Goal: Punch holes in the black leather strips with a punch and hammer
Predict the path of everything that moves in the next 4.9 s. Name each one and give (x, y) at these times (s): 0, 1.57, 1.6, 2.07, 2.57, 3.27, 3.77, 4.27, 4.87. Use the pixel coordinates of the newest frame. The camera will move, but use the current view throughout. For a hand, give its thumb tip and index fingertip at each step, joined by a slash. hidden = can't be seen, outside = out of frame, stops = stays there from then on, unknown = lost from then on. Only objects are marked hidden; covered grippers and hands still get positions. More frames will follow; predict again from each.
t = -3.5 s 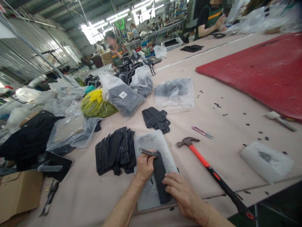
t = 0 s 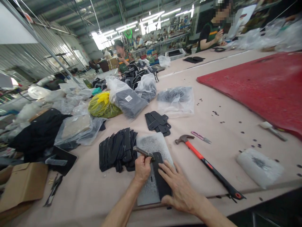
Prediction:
claw hammer with red and black handle: (204, 161) (204, 161) (204, 161) (204, 161) (204, 161) (204, 161) (204, 161) (203, 163) (192, 173)
metal hole punch: (143, 153) (147, 153) (147, 153) (139, 155) (144, 160) (148, 162) (151, 162) (154, 161) (155, 163)
black leather strip: (161, 176) (161, 175) (161, 175) (154, 158) (153, 155) stops
left hand: (148, 156)/(151, 156) (149, 158)/(153, 158) (149, 158)/(153, 158) (145, 159)/(148, 157) (150, 163)/(153, 161) (152, 165)/(156, 162) (154, 166)/(157, 162) (154, 167)/(156, 166) (154, 168)/(156, 169)
right hand: (163, 194)/(157, 169) (203, 204)/(199, 194) (196, 203)/(190, 190) (157, 175)/(152, 158) (161, 170)/(155, 157) (160, 169)/(156, 156) (161, 169)/(156, 157) (204, 170)/(206, 170) (201, 187)/(211, 188)

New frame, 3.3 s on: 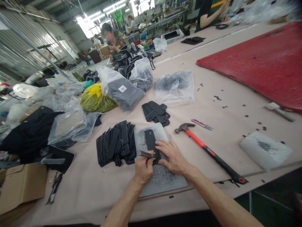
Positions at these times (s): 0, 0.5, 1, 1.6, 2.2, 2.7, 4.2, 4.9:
claw hammer with red and black handle: (206, 149) (206, 149) (204, 151) (197, 162) (207, 156) (212, 154) (213, 150) (213, 150)
metal hole punch: (147, 155) (151, 154) (154, 153) (155, 156) (155, 152) (154, 154) (135, 159) (137, 156)
black leather strip: (152, 146) (152, 146) (152, 146) (152, 146) (152, 146) (152, 146) (155, 147) (164, 120)
left hand: (152, 158)/(155, 154) (153, 158)/(157, 154) (154, 159)/(156, 158) (153, 160)/(155, 161) (153, 160)/(156, 161) (153, 160)/(156, 160) (140, 160)/(143, 158) (140, 162)/(143, 156)
right hand: (160, 161)/(155, 148) (161, 160)/(155, 149) (205, 159)/(208, 158) (206, 181)/(219, 181) unknown

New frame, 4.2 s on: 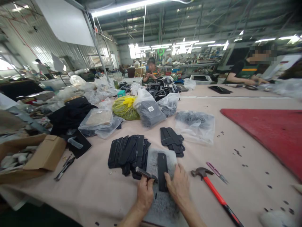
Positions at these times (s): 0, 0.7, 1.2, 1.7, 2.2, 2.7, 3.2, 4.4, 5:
claw hammer with red and black handle: (219, 198) (219, 198) (219, 198) (219, 198) (219, 198) (219, 198) (219, 198) (219, 198) (222, 213)
metal hole punch: (146, 174) (148, 173) (149, 174) (147, 172) (144, 170) (155, 167) (155, 170) (160, 171) (164, 174)
black leather strip: (163, 172) (179, 150) (173, 141) stops
black leather strip: hidden hidden (132, 153) (134, 153) (163, 183) (161, 201) stops
right hand: (168, 173)/(173, 164) (177, 152)/(180, 151) (118, 161)/(120, 155) (123, 147)/(123, 148) (170, 204)/(162, 200) outside/(161, 216) outside/(162, 219) outside/(162, 220) (219, 220)/(225, 225)

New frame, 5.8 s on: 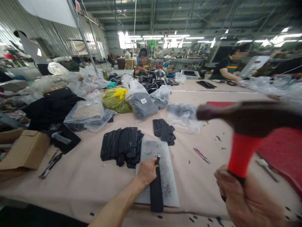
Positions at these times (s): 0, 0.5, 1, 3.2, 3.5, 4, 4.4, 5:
claw hammer with red and black handle: (200, 184) (195, 180) (206, 179) stops
metal hole punch: (158, 160) (158, 163) (157, 161) (147, 159) (147, 159) (142, 156) (143, 161) (144, 160)
black leather strip: (156, 188) (156, 188) (156, 188) (156, 188) (156, 188) (154, 171) (153, 162) (154, 159)
left hand: (156, 166)/(159, 165) (156, 166)/(158, 166) (156, 166)/(158, 166) (149, 164)/(153, 162) (150, 164)/(153, 162) (149, 162)/(151, 161) (150, 166)/(153, 165) (150, 164)/(153, 163)

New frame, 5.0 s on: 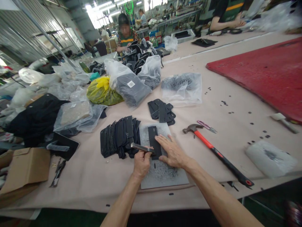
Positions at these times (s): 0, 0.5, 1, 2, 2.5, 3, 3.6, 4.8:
metal hole punch: (142, 148) (142, 146) (142, 146) (144, 145) (143, 145) (143, 145) (142, 143) (145, 133)
left hand: (150, 151)/(153, 149) (149, 150)/(152, 148) (149, 150)/(152, 147) (149, 150)/(151, 148) (149, 150)/(151, 147) (149, 150)/(151, 147) (147, 148)/(150, 147) (151, 140)/(153, 139)
right hand: (162, 156)/(156, 140) (164, 157)/(158, 152) (162, 157)/(158, 154) (167, 156)/(158, 155) (168, 154)/(159, 155) (165, 155)/(160, 155) (161, 152)/(157, 150) (161, 155)/(159, 156)

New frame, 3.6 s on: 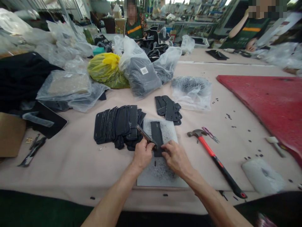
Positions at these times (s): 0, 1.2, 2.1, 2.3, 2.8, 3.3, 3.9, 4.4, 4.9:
metal hole punch: (146, 136) (151, 127) stops
left hand: (152, 143)/(154, 142) (156, 136)/(158, 135) stops
right hand: (164, 150)/(161, 147) (165, 153)/(162, 153) (164, 154)/(162, 154) (164, 154)/(160, 150) (165, 154)/(160, 151) (165, 154)/(161, 151) (165, 154)/(161, 152) (165, 154)/(161, 153) (164, 154)/(159, 151)

